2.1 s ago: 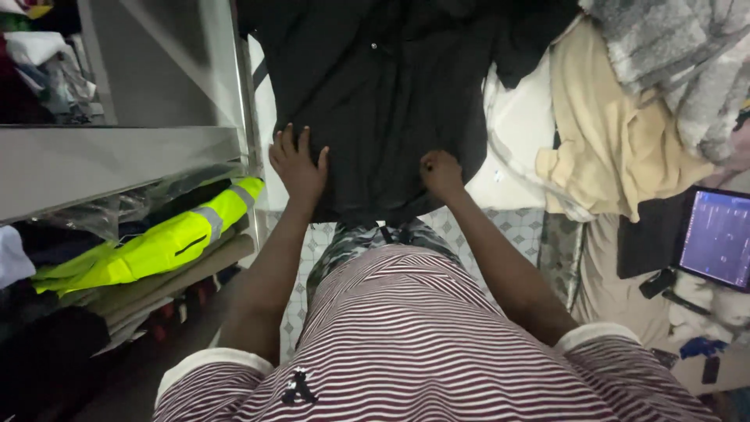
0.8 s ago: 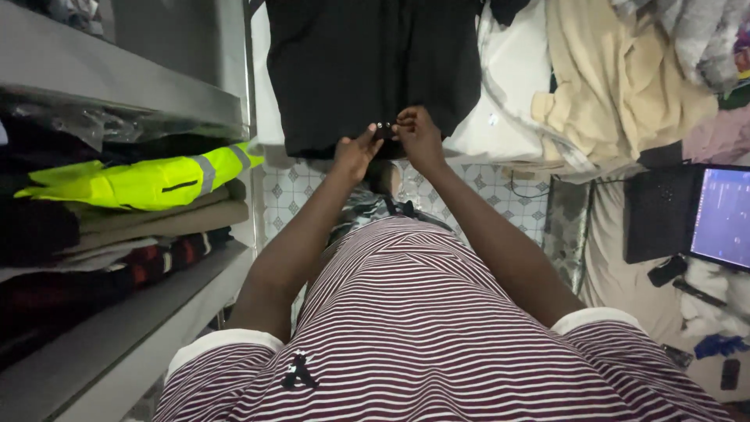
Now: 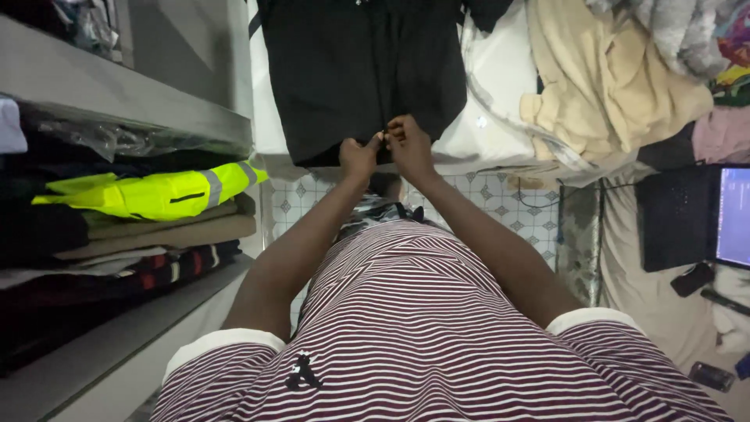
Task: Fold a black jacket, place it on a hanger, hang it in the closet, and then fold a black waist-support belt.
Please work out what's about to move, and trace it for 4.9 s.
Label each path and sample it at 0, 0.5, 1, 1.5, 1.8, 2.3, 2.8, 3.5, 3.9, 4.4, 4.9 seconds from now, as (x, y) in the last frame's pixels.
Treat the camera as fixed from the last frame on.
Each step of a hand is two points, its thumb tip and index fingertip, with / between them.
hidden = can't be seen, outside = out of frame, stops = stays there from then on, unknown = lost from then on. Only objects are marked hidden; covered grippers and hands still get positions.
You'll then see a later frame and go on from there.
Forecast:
black jacket: (366, 59) (364, 58) (365, 60) (365, 61) (363, 62) (359, 65) (360, 64) (383, 43) (397, 29) (396, 32) (397, 38)
left hand: (381, 134)/(367, 150) (379, 141)/(366, 155) (377, 138)/(367, 149) (381, 134)/(372, 146) (383, 132)/(370, 147) (382, 134)/(364, 147) (369, 158)/(363, 154) (367, 84)/(363, 95) (383, 46)/(364, 34) (383, 44)/(376, 46) (380, 53)/(372, 50)
right hand: (388, 133)/(393, 123) (387, 136)/(387, 125) (390, 137)/(396, 123) (389, 137)/(396, 125) (388, 133)/(394, 122) (390, 132)/(394, 123) (388, 151)/(386, 137) (386, 72)/(393, 74) (417, 48)/(417, 49) (414, 48)/(418, 49) (411, 56)/(417, 53)

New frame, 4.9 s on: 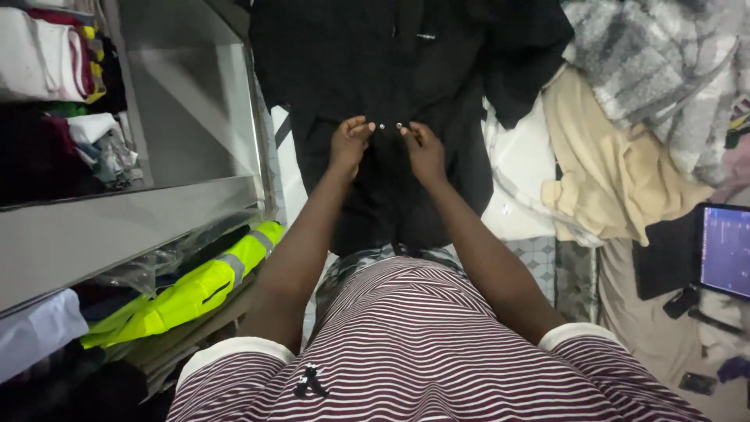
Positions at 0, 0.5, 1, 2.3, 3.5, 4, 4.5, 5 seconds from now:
black jacket: (389, 111) (389, 120) (392, 122) (391, 119) (389, 118) (391, 122) (390, 137) (388, 137)
left hand: (373, 124)/(364, 119) (374, 141)/(371, 136) (377, 140)/(374, 134) (387, 137)/(375, 132) (379, 145)/(372, 141) (377, 154)/(373, 148) (366, 200)/(354, 205) (373, 139)/(359, 136)
right hand: (403, 128)/(409, 122) (392, 147)/(398, 139) (392, 145)/(396, 140) (389, 155)/(390, 148) (386, 147)/(392, 141) (385, 152)/(398, 142) (383, 201)/(388, 197) (413, 123)/(413, 117)

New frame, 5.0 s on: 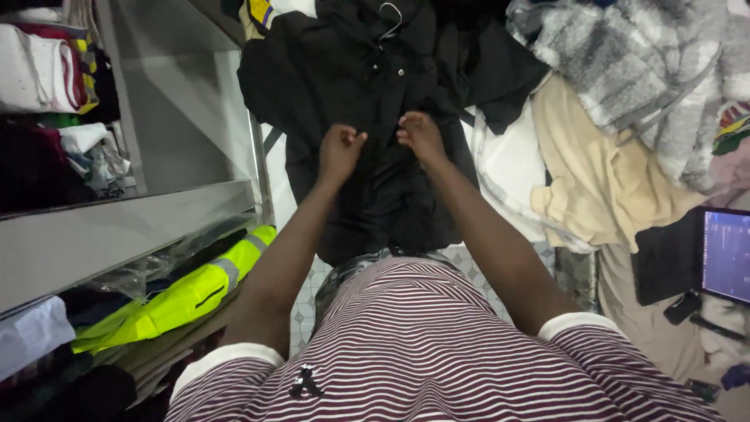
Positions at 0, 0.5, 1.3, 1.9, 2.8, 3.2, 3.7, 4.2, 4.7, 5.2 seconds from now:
black jacket: (380, 135) (383, 129) (386, 128) (385, 146) (387, 146) (384, 138) (387, 137) (395, 134) stops
hanger with metal hook: (391, 21) (391, 21) (386, 42) (385, 68) (388, 68) (383, 35) (379, 33) stops
left hand: (364, 137)/(351, 135) (369, 63)/(370, 31) (387, 79)/(382, 81) (385, 94)/(378, 100) (385, 107)/(378, 101) (355, 66)/(346, 55) (388, 124)/(353, 120) (361, 105)/(366, 107) (360, 103)/(361, 102) (358, 110)/(360, 117)
right hand: (404, 122)/(404, 117) (394, 73)/(396, 72) (398, 85)/(401, 85) (391, 109)/(392, 108) (392, 118)/(390, 105) (421, 105)/(442, 92) (417, 110)/(424, 107) (437, 108)/(436, 102) (428, 115)/(439, 97) (439, 119)/(446, 98)

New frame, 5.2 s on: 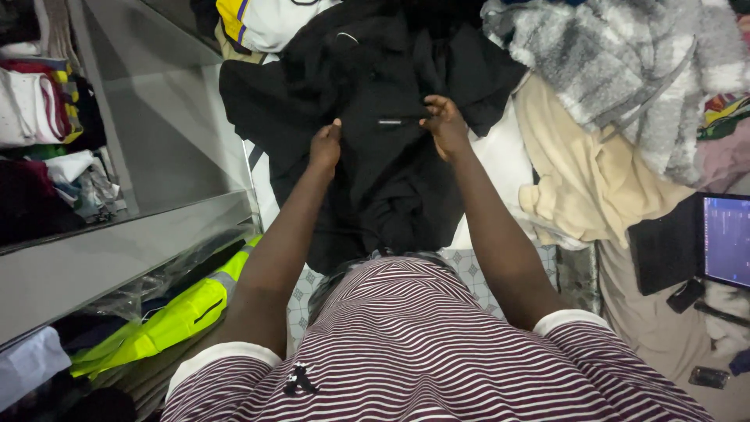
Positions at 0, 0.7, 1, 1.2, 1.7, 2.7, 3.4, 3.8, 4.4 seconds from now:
black jacket: (375, 143) (368, 144) (368, 142) (369, 144) (360, 145) (367, 129) (305, 171) (267, 198) (250, 193)
hanger with metal hook: (349, 38) (349, 38) (349, 38) (349, 38) (353, 49) outside (238, 82) (205, 97) (149, 123)
left hand: (337, 119)/(340, 126) (330, 123)/(331, 135) (324, 126)/(322, 133) (310, 116)/(308, 124) (298, 105)/(299, 115) (232, 58)/(229, 79) (173, 190)/(171, 179) (162, 218)/(137, 204) (152, 170)/(130, 168)
right hand: (419, 123)/(424, 101) (390, 147)/(396, 123) (405, 134)/(410, 123) (407, 98)/(408, 93) (357, 51)/(359, 43) outside (229, 40)/(224, 53) (219, 96)/(212, 96) (213, 102)/(194, 81)

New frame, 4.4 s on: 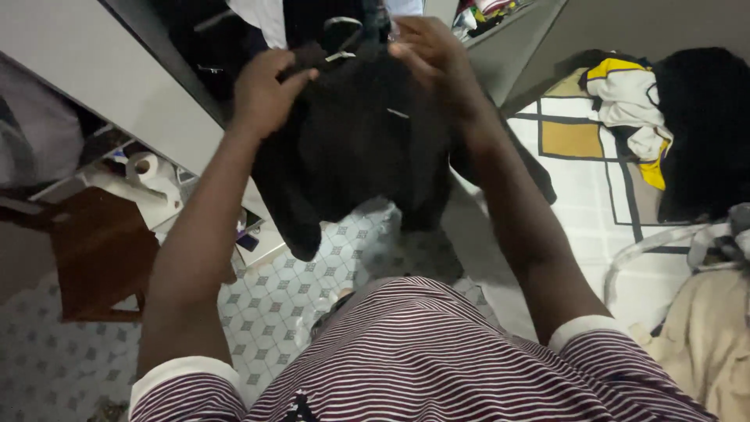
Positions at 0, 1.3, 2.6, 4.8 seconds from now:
black jacket: (369, 141) (354, 123) (364, 132) (367, 123)
hanger with metal hook: (342, 41) (357, 52) (380, 68) (385, 50)
left hand: (314, 76)/(297, 65) (327, 59)/(295, 48) (346, 66)/(321, 62) (327, 51)/(327, 46)
right hand: (403, 54)/(401, 31) (454, 97)/(438, 93) (391, 70)/(390, 79) (436, 39)/(442, 42)

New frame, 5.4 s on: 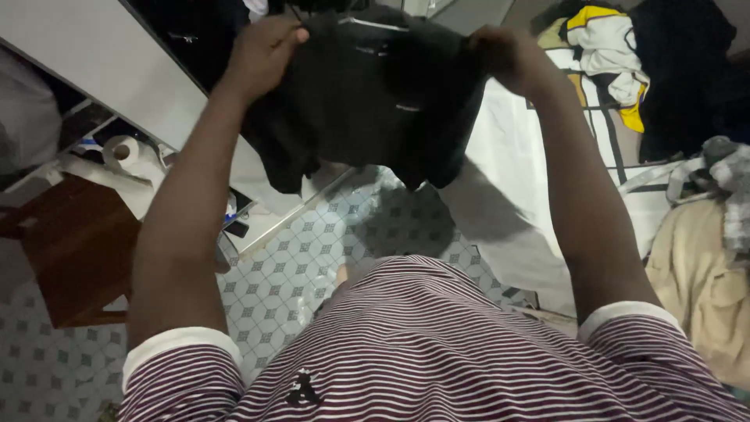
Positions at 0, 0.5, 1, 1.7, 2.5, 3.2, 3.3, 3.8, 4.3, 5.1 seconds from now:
black jacket: (369, 100) (382, 123) (414, 169) (412, 216) (357, 201) (342, 183) (344, 184) (339, 175) (320, 174) (333, 170)
hanger with metal hook: (373, 25) (397, 41) (421, 115) (407, 191) (316, 154) (284, 126) (290, 124) (285, 123) (255, 120) (255, 120)
left hand: (304, 32)/(302, 27) (283, 86)/(270, 73) (368, 162)/(333, 135) (369, 200)/(355, 186) (323, 171)/(323, 164) (313, 157)/(312, 151) (315, 157)/(315, 151) (315, 175)/(319, 180) (321, 189)/(323, 193) (328, 178)/(315, 167)
right hand: (479, 40)/(466, 41) (484, 67)/(483, 54) (496, 133)/(496, 136) (457, 218)/(448, 207) (366, 178)/(365, 172) (337, 156)/(336, 148) (336, 156)/(334, 147) (325, 186)/(325, 174) (316, 167)/(323, 161) (354, 160)/(353, 153)

